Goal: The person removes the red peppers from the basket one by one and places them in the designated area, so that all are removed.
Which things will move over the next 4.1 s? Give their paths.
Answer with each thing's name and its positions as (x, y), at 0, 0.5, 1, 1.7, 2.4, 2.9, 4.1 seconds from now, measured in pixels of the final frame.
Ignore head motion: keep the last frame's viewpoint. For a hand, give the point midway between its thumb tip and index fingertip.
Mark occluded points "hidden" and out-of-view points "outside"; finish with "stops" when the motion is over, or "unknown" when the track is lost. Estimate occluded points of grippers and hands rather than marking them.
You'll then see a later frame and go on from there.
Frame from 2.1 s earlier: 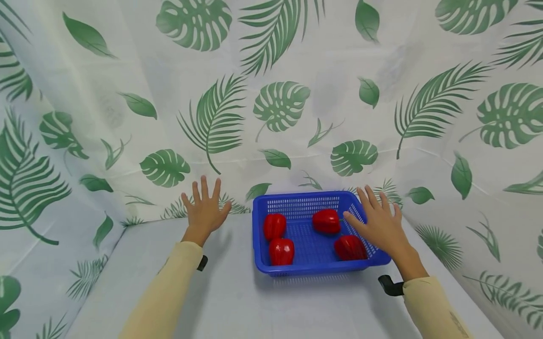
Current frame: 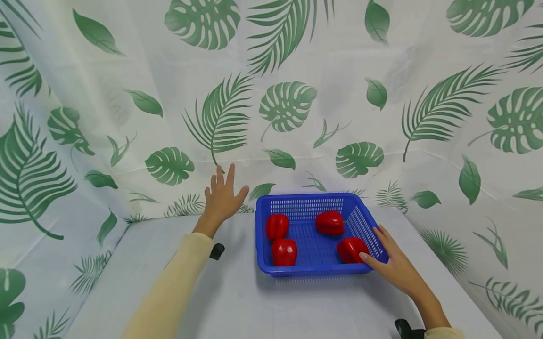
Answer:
left hand: (250, 176) (255, 169) (262, 169) (279, 184) (291, 195) (290, 198) (295, 216)

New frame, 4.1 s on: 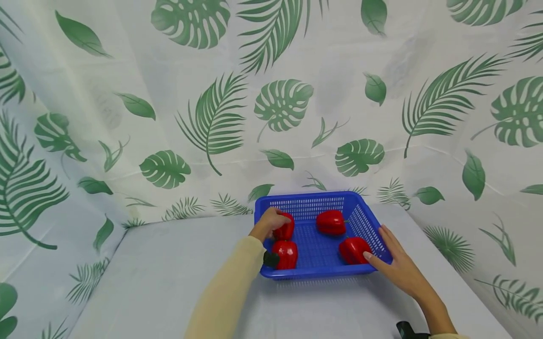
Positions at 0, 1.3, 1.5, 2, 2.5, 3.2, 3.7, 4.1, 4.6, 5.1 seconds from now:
red bell pepper: (285, 227) (293, 226) (293, 226) (294, 220) (293, 216) (282, 211) (268, 208) (258, 210) (244, 211) (236, 218)
left hand: (294, 217) (300, 219) (302, 219) (304, 210) (302, 205) (291, 199) (275, 197) (266, 198) (252, 199) (244, 206)

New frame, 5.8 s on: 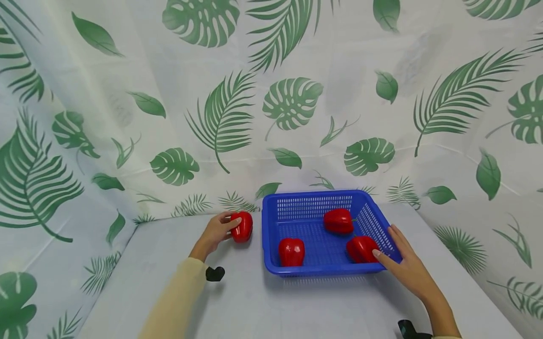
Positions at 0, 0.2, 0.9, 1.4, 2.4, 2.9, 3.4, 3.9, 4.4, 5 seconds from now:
left hand: (248, 215) (248, 218) (247, 219) (239, 208) (251, 174) (265, 173) (285, 190) (292, 205) (300, 220) (308, 235)

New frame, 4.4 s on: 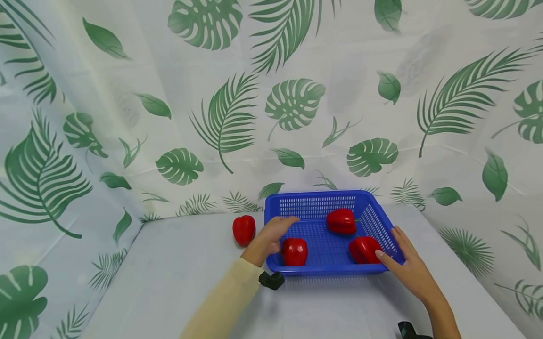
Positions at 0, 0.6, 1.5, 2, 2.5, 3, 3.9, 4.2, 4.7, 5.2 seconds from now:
red bell pepper: (294, 252) (298, 253) (305, 253) (311, 252) (312, 249) (309, 243) (291, 238) (280, 236) (263, 237) (249, 240)
left hand: (303, 220) (310, 235) (316, 240) (317, 241) (321, 236) (318, 229) (301, 222) (290, 218) (274, 218) (260, 222)

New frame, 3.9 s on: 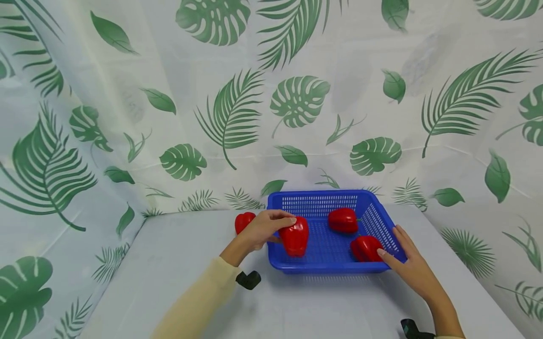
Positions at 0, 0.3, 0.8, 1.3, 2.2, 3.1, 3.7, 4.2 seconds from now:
red bell pepper: (294, 235) (282, 233) (265, 234) (251, 237) (245, 253) (243, 263) (244, 262) (245, 255)
left hand: (304, 220) (293, 216) (277, 216) (263, 219) (256, 236) (255, 246) (255, 246) (252, 241)

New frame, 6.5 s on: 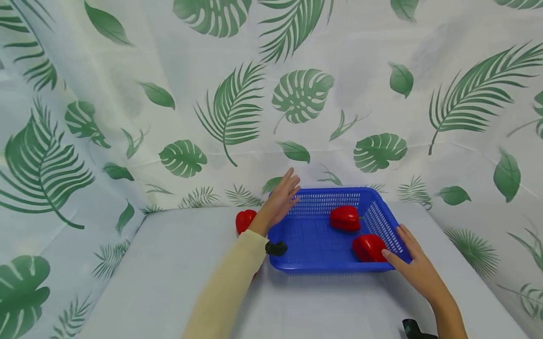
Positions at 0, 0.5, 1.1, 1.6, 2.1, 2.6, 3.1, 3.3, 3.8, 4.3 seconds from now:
left hand: (303, 173) (313, 177) (328, 183) (338, 187) (346, 199) (351, 205) (357, 210) (357, 211) (354, 210) (351, 204)

